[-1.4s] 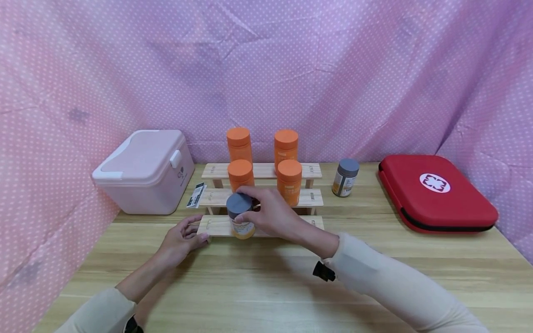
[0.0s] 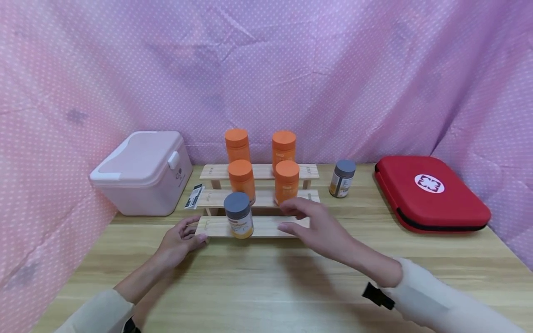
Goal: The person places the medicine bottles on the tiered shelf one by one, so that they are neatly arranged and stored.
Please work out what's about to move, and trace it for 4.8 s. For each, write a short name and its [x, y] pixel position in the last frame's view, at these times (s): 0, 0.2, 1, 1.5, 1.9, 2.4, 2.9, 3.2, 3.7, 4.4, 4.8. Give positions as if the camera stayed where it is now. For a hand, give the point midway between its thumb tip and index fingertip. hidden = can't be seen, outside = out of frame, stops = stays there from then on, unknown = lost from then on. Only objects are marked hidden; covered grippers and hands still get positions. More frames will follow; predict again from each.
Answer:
gray-capped medicine bottle with white and yellow label: [341, 179] [341, 179] [341, 179] [341, 179] [341, 179] [342, 179] [355, 190] [359, 198] [337, 211] [292, 216] [289, 216]
right hand: [276, 219] [298, 220] [366, 177] [348, 162] [343, 166] [343, 168] [358, 179] [364, 189] [341, 201] [290, 209] [285, 209]

